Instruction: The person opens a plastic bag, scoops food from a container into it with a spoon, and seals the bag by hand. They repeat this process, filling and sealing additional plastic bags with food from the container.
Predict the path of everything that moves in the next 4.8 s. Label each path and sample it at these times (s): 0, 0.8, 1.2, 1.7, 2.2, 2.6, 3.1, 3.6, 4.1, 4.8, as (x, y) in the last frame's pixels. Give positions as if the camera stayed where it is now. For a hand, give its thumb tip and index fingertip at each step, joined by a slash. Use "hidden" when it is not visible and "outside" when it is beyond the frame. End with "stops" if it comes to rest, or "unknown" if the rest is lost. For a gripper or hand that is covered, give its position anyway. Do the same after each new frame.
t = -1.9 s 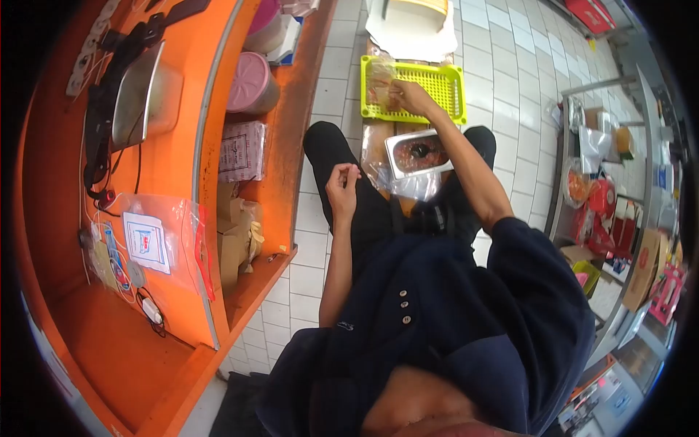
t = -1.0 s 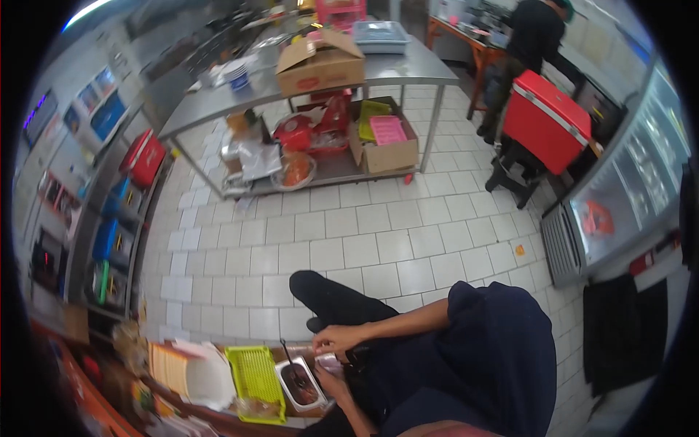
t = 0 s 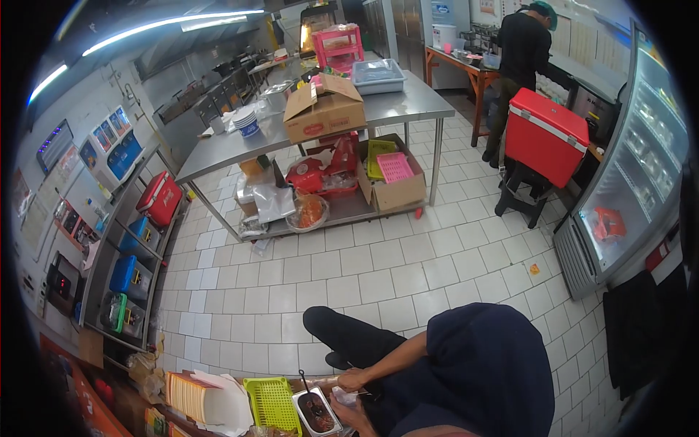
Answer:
small clear zip bag: (345, 397) (358, 412) (347, 419) (330, 415) (335, 415) (331, 416) (333, 421) (328, 420) outside outside
left hand: (359, 399)/(333, 396) (354, 412)/(355, 409) (340, 420)/(343, 415) (328, 417)/(332, 417) (338, 418)/(344, 423) (311, 423)/(311, 424) (323, 422)/(329, 423) (339, 414)/(314, 415) outside outside/(332, 433)
right hand: (348, 390)/(345, 388) (357, 408)/(356, 403) (347, 417)/(349, 412) (333, 413)/(336, 409) (339, 413)/(348, 410) (335, 407)/(336, 398) (337, 412)/(331, 413) (333, 413)/(321, 413) (309, 392)/(306, 394) (314, 400)/(315, 397)

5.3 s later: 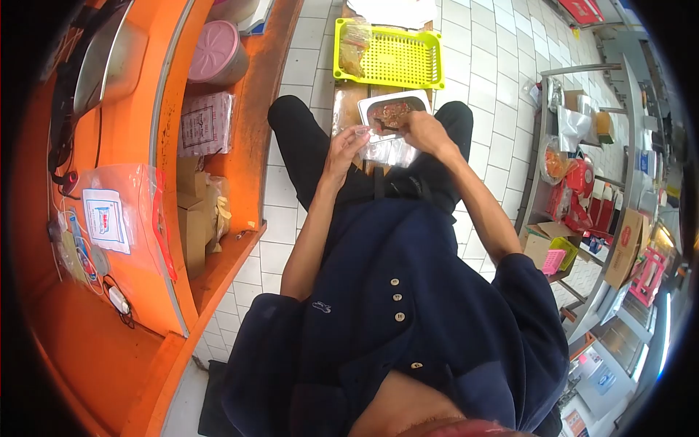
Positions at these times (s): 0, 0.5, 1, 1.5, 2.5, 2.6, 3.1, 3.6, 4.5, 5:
small clear zip bag: (364, 141) (361, 142) (364, 146) (361, 144) (364, 136) (366, 133) (400, 123) (405, 114) (401, 119) (415, 120)
black long-handled spoon: (401, 128) (402, 135) (412, 135) (413, 135) (410, 132) (409, 132) (417, 128) (420, 110) (419, 116) hidden
left hand: (368, 136)/(372, 130) (367, 137)/(371, 130) (365, 137)/(370, 132) (361, 136)/(365, 132) (369, 129)/(367, 126) (378, 132)/(366, 121) (408, 137)/(403, 111) (415, 115)/(408, 101) (407, 103)/(400, 95) (421, 134)/(415, 119)
right hand: (408, 128)/(409, 128) (427, 140)/(423, 142) (423, 142)/(419, 144) (421, 143)/(418, 144) (421, 141)/(418, 145) (424, 136)/(420, 137) (431, 131)/(427, 133) (448, 119)/(442, 115) (427, 123)/(433, 117) (426, 119)/(427, 113)

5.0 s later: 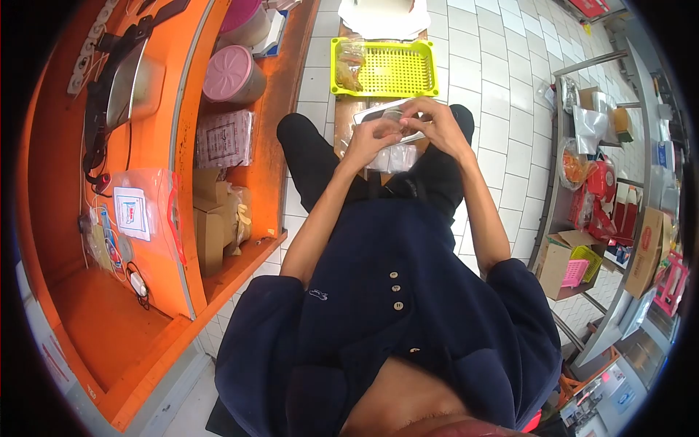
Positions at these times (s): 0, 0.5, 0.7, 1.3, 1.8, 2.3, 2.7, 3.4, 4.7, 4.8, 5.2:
small clear zip bag: (392, 125) (396, 127) (396, 130) (390, 125) (385, 131) (369, 127) (351, 68) stops
black long-handled spoon: hidden hidden hidden hidden hidden hidden hidden (409, 122) (403, 144) (404, 146) (409, 156)
left hand: (405, 138)/(400, 125) (402, 148)/(402, 133) (402, 146)/(405, 129) (387, 114)/(388, 114) (382, 124)/(381, 122) (365, 127)/(365, 114) (306, 139)/(303, 131) (340, 139)/(341, 136) (410, 148)/(416, 154) (411, 149)/(417, 156) (415, 156)/(418, 164)
right hand: (405, 123)/(407, 118) (410, 115)/(412, 116) (410, 119)/(411, 119) (401, 113)/(399, 112) (397, 128)/(399, 126) (374, 115)/(377, 114) (349, 74)/(357, 67) (377, 69)/(388, 64) (419, 156)/(418, 153) (417, 158)/(417, 156) (406, 133)/(408, 129)

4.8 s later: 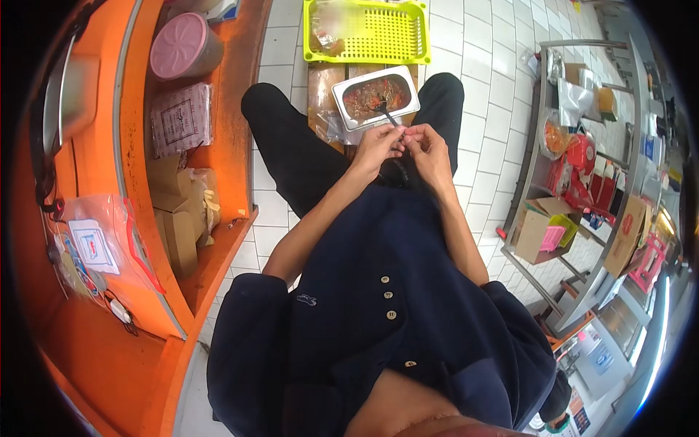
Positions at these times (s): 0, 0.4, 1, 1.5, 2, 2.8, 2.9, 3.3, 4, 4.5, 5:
left hand: (403, 127)/(408, 134) (407, 134)/(408, 142) (407, 134)/(402, 142) (410, 136)/(402, 143) (405, 136)/(404, 143) (390, 130)/(392, 138) (386, 127)/(389, 135) (372, 135)/(371, 151) (276, 71)/(264, 63) (313, 46)/(302, 38) (302, 50)/(289, 44)
right hand: (410, 137)/(409, 134) (399, 110)/(401, 105) (386, 104)/(391, 98) (384, 105)/(390, 100) (396, 101)/(399, 100) (618, 406)/(590, 426) (630, 384)/(614, 403) (572, 190)/(579, 174) (485, 126)/(501, 123) (469, 122)/(489, 109) (479, 136)/(501, 130)

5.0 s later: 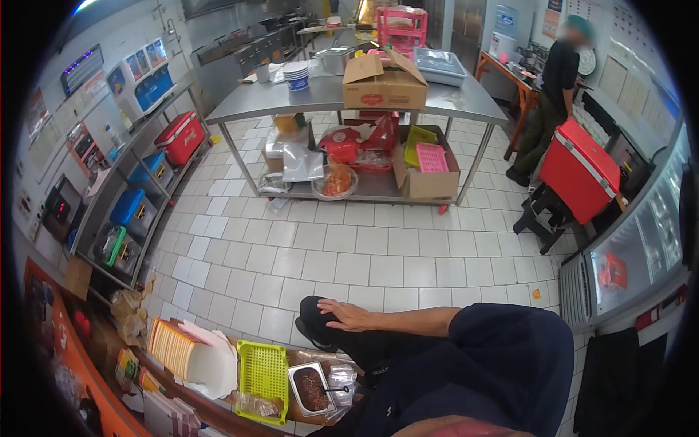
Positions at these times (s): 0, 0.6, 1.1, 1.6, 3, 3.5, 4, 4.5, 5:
left hand: (280, 420)/(274, 426) (284, 430)/(279, 436) (285, 436)/outside outside (209, 339)/(208, 328) (310, 436)/(307, 434) outside stops
right hand: (329, 325)/(321, 306) (324, 325)/(318, 302) (405, 199)/(427, 178) (314, 297)/(313, 278) (309, 315)/(308, 301) (309, 315)/(306, 301) (271, 333)/(263, 315) outside/(171, 418) (285, 345)/(271, 330)

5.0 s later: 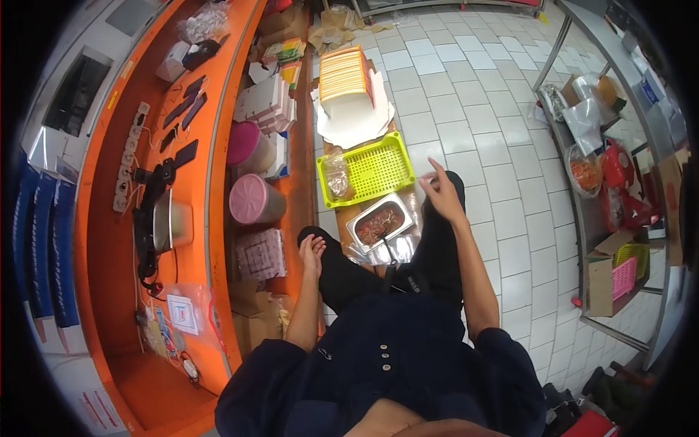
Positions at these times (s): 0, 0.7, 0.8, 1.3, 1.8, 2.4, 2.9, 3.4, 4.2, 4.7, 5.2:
small clear zip bag: hidden hidden hidden hidden hidden hidden hidden (407, 246) (422, 232) (414, 217) (406, 249)
left hand: (311, 235)/(314, 232) (312, 236)/(315, 233) (312, 238)/(316, 236) (318, 231)/(322, 229) (317, 232)/(321, 229) (341, 249)/(343, 251) (382, 277)/(378, 277) (365, 267)/(365, 265) (375, 264)/(375, 257) (402, 234)/(406, 236) (402, 237)/(402, 238)
right hand: (422, 184)/(430, 163) (421, 197)/(425, 187) (423, 196)/(426, 186) (503, 242)/(491, 233) (485, 270)/(481, 271) (482, 277)/(476, 285) (421, 241)/(420, 232) (416, 243)/(417, 239) (429, 237)/(431, 236) (420, 230)/(431, 230) (406, 250)/(409, 243)

